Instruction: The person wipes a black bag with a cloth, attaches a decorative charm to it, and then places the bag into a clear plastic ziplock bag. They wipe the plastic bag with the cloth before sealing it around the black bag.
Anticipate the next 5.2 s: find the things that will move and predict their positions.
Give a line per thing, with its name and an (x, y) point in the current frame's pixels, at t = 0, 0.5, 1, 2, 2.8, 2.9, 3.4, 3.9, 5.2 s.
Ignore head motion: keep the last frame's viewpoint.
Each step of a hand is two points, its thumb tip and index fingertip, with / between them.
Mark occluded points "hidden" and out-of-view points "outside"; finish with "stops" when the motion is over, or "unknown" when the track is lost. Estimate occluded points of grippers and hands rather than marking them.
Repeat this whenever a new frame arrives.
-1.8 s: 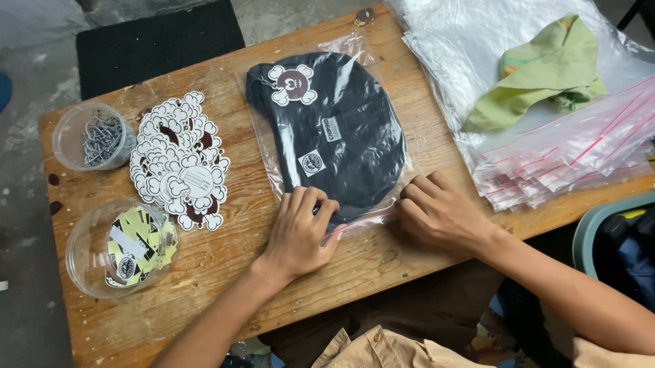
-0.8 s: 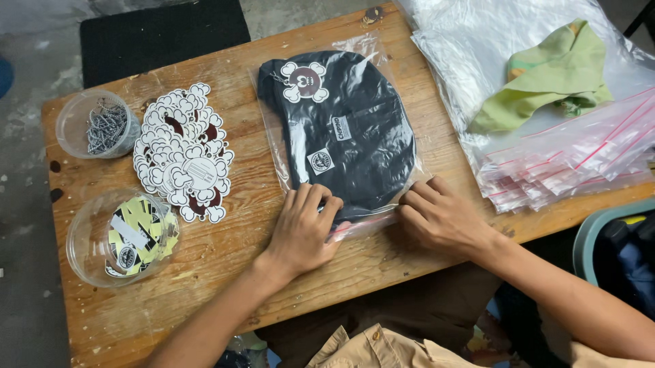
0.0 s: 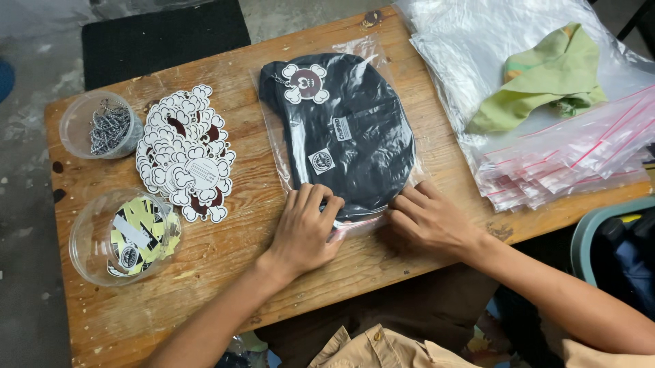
left hand: (345, 226)/(338, 208) (345, 226)/(338, 208) (342, 228)/(339, 208) (336, 236)/(339, 208) (330, 237)/(337, 207) (330, 236)/(337, 206) (331, 235)/(338, 206) (327, 238)/(337, 206) (317, 238)/(333, 200)
right hand: (388, 220)/(395, 215) (379, 218)/(392, 219) (378, 218)/(391, 222) (360, 225)/(375, 224) (350, 228)/(368, 226) (353, 227)/(369, 226) (362, 225)/(372, 227) (354, 230)/(364, 229) (335, 234)/(352, 226)

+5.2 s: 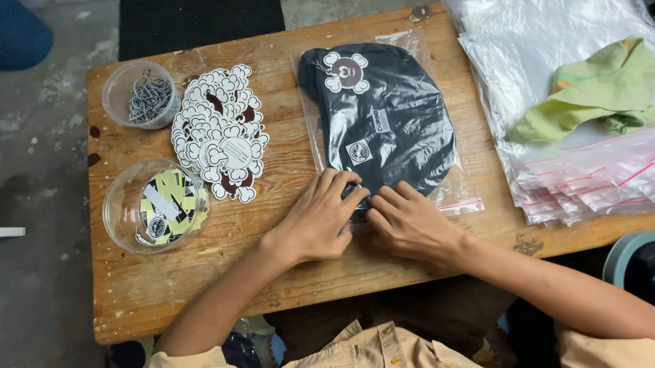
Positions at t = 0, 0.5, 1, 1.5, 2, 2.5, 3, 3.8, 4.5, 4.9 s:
clear ziplock bag containing black bag with skull charm: (382, 127) (381, 127) (381, 127) (380, 128) (379, 127) (379, 128) (380, 127) (381, 127) (369, 157) (385, 150)
left hand: (342, 229)/(363, 193) (342, 227)/(362, 195) (337, 240)/(363, 195) (326, 225)/(362, 195) (327, 223)/(360, 195) (327, 223)/(360, 195) (327, 221)/(360, 195) (329, 219)/(360, 196) (377, 222)/(375, 187) (363, 223)/(370, 200)
right hand: (363, 227)/(381, 220) (366, 225)/(379, 223) (361, 224)/(371, 222) (352, 226)/(364, 224) (353, 226)/(368, 223) (354, 225)/(362, 224) (353, 227)/(362, 222) (349, 226)/(360, 224) (394, 97)/(407, 79) (427, 82)/(438, 82)

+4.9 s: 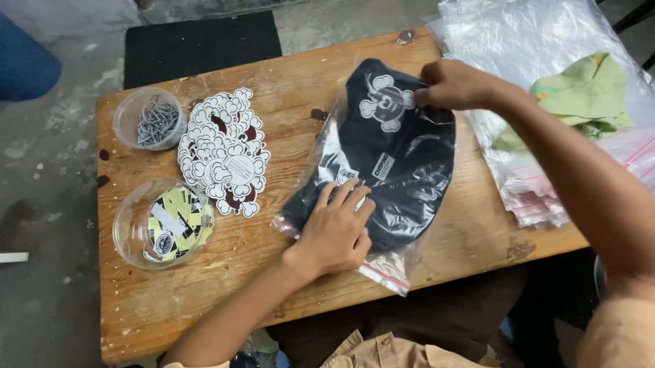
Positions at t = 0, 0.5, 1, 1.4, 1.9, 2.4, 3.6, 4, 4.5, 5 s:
clear ziplock bag containing black bag with skull charm: (381, 164) (462, 184) (411, 185) (402, 190) (404, 189) (405, 190) (408, 193) stops
left hand: (363, 233)/(369, 211) (438, 213)/(453, 178) (366, 184)/(366, 175) (403, 174)/(409, 132) (395, 181)/(401, 139) (392, 183)/(399, 143) (404, 157)/(422, 133) (404, 158)/(422, 133) (402, 158)/(421, 133) (400, 162)/(405, 152)
right hand: (417, 100)/(427, 99) (509, 145)/(531, 134) (419, 196)/(405, 158) (386, 226)/(409, 156) (381, 229)/(404, 164) (383, 229)/(404, 167) (383, 231)/(403, 172) (384, 231)/(404, 171) (397, 231)/(397, 186) (406, 234)/(412, 208)

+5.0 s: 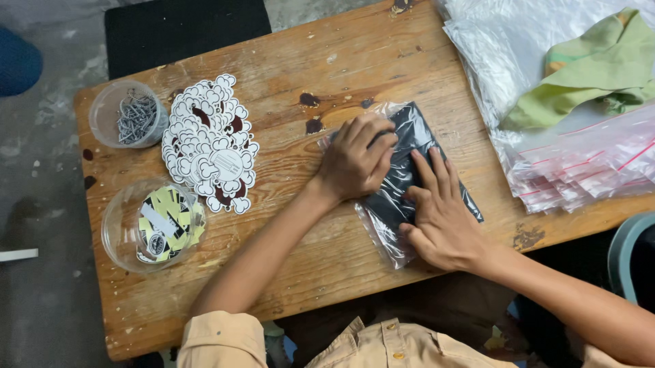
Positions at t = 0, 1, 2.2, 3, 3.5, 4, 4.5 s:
clear ziplock bag containing black bag with skull charm: (404, 182) (399, 184) (404, 187) (405, 188) (405, 188) (411, 192) (417, 178)
left hand: (392, 150)/(397, 138) (382, 233)/(386, 207) (383, 234)/(390, 206) (383, 234)/(392, 207) (382, 232)/(391, 206) (351, 207)/(367, 194) (362, 190)/(334, 143)
right hand: (400, 227)/(407, 198) (321, 136)/(327, 138) (324, 152)/(342, 145) (330, 156)/(343, 152) (330, 137)/(337, 139) (327, 127)/(333, 103) (447, 134)/(445, 136)

